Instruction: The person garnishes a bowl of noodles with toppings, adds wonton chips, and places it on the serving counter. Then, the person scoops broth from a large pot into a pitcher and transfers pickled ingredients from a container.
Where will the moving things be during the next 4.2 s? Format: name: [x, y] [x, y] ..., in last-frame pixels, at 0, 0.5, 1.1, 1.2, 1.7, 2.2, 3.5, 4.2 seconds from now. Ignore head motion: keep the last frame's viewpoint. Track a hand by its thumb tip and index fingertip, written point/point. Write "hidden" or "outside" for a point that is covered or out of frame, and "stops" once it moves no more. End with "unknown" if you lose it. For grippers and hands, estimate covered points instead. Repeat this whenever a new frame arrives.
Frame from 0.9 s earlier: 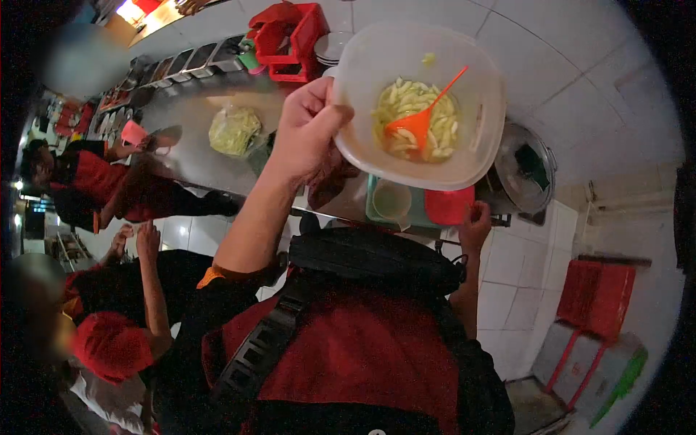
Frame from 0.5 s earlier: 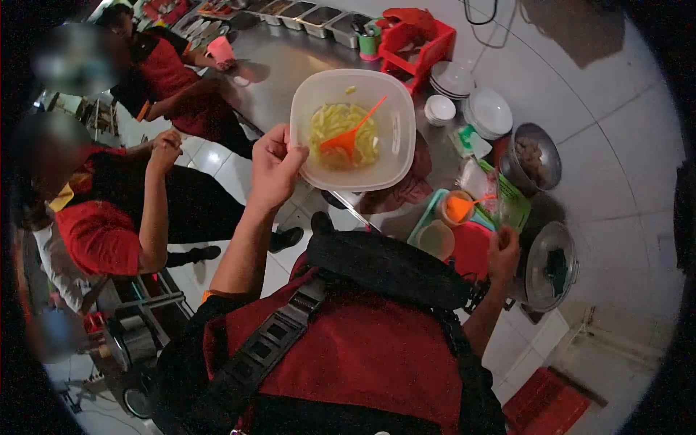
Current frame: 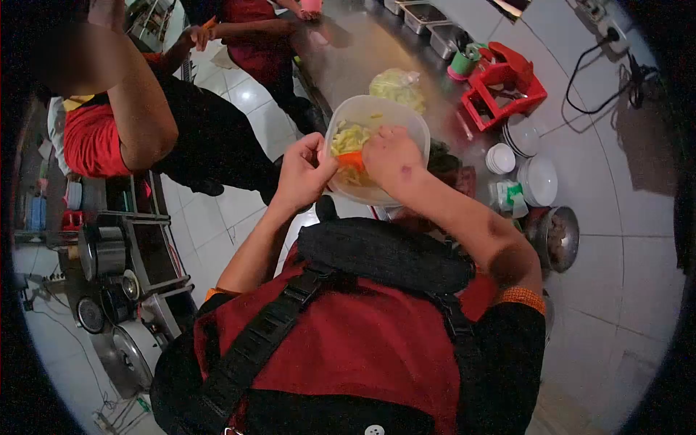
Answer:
translucent plastic container of pickles: [375, 149] [337, 103] [312, 76] [305, 73] [289, 68] [293, 69] [310, 64] [326, 67]
orange plastic spoon: [355, 160] [333, 96] [318, 74] [301, 73] [306, 56] [305, 74] hidden hidden
left hand: [336, 155]/[325, 158] [308, 116]/[298, 120] [281, 87]/[270, 87] [278, 84]/[268, 85] [267, 79]/[255, 81] [268, 82]/[258, 83] [289, 78]/[279, 81] [303, 79]/[291, 83]
right hand: [376, 157]/[380, 150] [342, 109]/[345, 110] [325, 86]/[331, 87] [316, 78]/[322, 79] [316, 68]/[319, 70] [312, 85]/[320, 88] [300, 100]/[306, 96] [313, 99]/[321, 98]

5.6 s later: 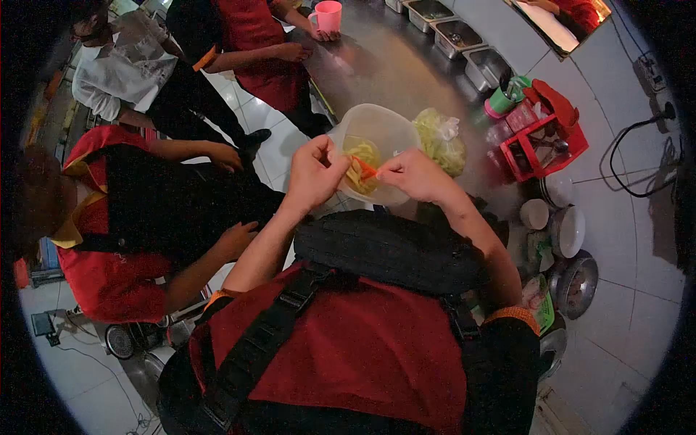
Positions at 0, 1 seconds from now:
translucent plastic container of pickles: [376, 154] [424, 36]
orange plastic spoon: [368, 171] [445, 46]
left hand: [343, 155]/[332, 159] [395, 23]/[385, 25]
right hand: [382, 174]/[388, 178] [464, 51]/[461, 60]

